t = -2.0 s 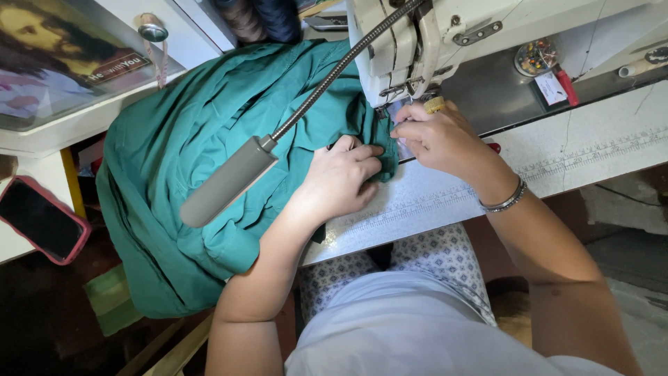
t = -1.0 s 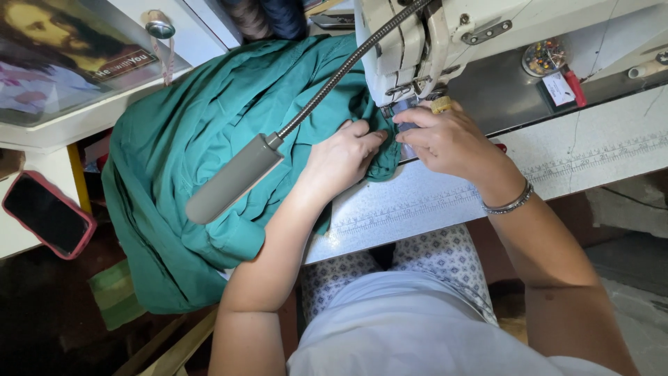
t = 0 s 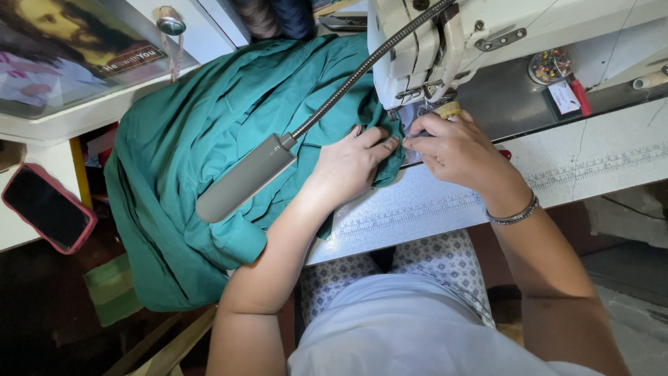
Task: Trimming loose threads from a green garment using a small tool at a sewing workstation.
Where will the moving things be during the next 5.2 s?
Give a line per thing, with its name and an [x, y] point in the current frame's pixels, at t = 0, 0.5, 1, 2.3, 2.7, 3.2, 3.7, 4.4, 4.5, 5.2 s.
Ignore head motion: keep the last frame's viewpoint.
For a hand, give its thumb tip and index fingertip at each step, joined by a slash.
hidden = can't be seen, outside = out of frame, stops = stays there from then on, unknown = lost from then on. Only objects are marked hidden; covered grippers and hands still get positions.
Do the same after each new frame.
green garment: [244, 153] [244, 153] [245, 152] [245, 151] [245, 150] [244, 147] [245, 157] [242, 168] [240, 170] [242, 174]
left hand: [375, 156]/[391, 149] [373, 165]/[397, 150] [374, 167]/[401, 150] [379, 165]/[402, 148] [380, 156]/[402, 138] [374, 149]/[398, 129] [368, 162]/[358, 154] [367, 181]/[385, 154] [355, 182]/[372, 135] [337, 177]/[337, 179]
right hand: [427, 152]/[415, 152] [428, 150]/[416, 153] [428, 147]/[417, 151] [425, 141]/[411, 137] [425, 135]/[410, 130] [423, 128]/[406, 120] [406, 140]/[399, 134] [394, 158]/[396, 154] [397, 157]/[401, 155] [404, 175]/[402, 176]

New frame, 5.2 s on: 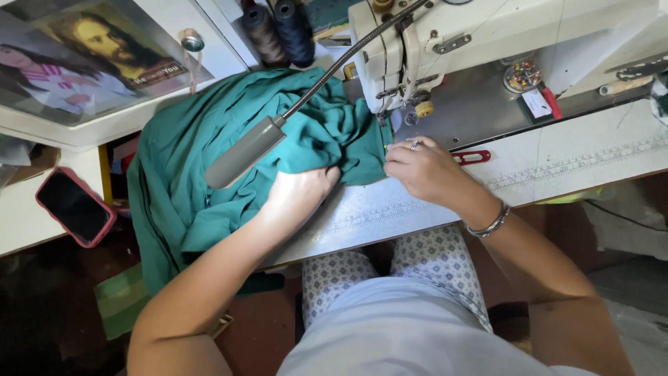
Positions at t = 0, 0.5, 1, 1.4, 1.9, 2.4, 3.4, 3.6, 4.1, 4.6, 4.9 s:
left hand: [327, 170]/[327, 172] [370, 155]/[382, 150] [361, 158]/[367, 158] [360, 147]/[359, 157] [359, 155]/[366, 161] [368, 158]/[372, 159] [369, 145]/[370, 146] [366, 144]/[368, 145] [351, 134]/[360, 123] [299, 112]/[262, 77] [274, 97]/[258, 77]
right hand: [389, 172]/[388, 173] [398, 174]/[390, 173] [388, 149]/[384, 139] [391, 142]/[382, 143] [391, 149]/[379, 140] [391, 146]/[381, 139] [394, 139]/[385, 136] [392, 144]/[389, 140] [405, 131]/[405, 126] [413, 129]/[411, 125] [417, 127]/[416, 123]

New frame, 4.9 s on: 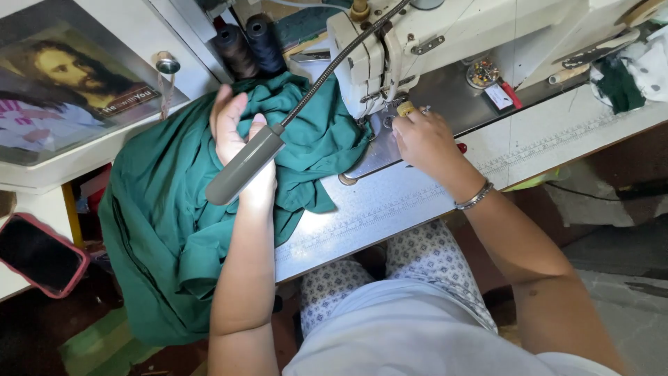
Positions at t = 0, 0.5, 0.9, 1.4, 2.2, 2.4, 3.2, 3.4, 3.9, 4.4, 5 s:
green garment: [223, 190] [225, 192] [224, 191] [224, 193] [226, 190] [226, 189] [230, 158] [231, 170] [228, 179] [223, 174] [222, 174]
left hand: [260, 116]/[242, 97] [283, 121]/[244, 92] [238, 112]/[227, 98] [312, 152]/[309, 157] [340, 169]/[341, 171] [331, 203]/[333, 140] [265, 123]/[263, 119] [271, 181]/[249, 163] [349, 166]/[356, 168] [340, 160]/[346, 164] [339, 160]/[341, 164]
right hand: [398, 132]/[396, 128] [373, 142]/[373, 136] [374, 137]/[373, 139] [489, 79]/[487, 67] [361, 161]/[357, 155] [372, 158]/[375, 156] [378, 178]/[371, 180] [389, 177]/[376, 181] [391, 188]/[376, 187] [382, 154]/[373, 147] [382, 156]/[371, 149]

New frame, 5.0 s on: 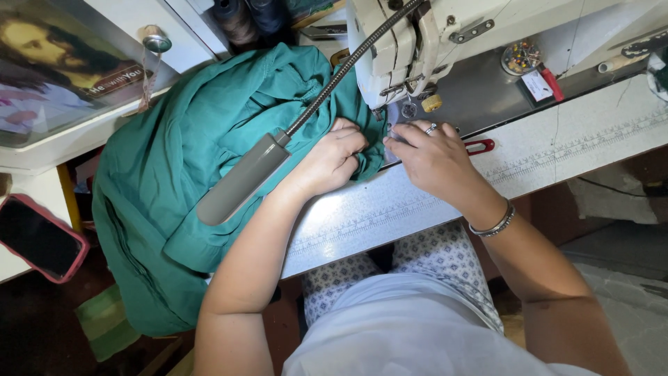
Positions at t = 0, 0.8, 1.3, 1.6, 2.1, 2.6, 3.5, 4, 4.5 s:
left hand: [354, 155]/[356, 160] [370, 145]/[381, 139] [364, 153]/[384, 150] [361, 156]/[382, 154] [368, 157]/[381, 146] [366, 173]/[384, 165] [371, 150]/[365, 148] [354, 145]/[364, 142] [348, 133]/[367, 131]
right hand: [403, 152]/[391, 143] [407, 153]/[390, 144] [410, 153]/[391, 144] [411, 154]/[394, 143] [403, 151]/[392, 144] [389, 149]/[389, 151] [525, 80]/[514, 70] [490, 101]/[479, 100] [405, 161]/[390, 154]

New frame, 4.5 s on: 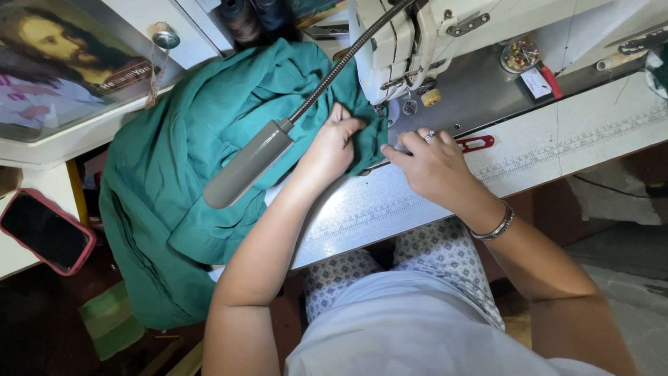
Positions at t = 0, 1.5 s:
left hand: [349, 131]/[367, 129] [379, 145]/[373, 143]

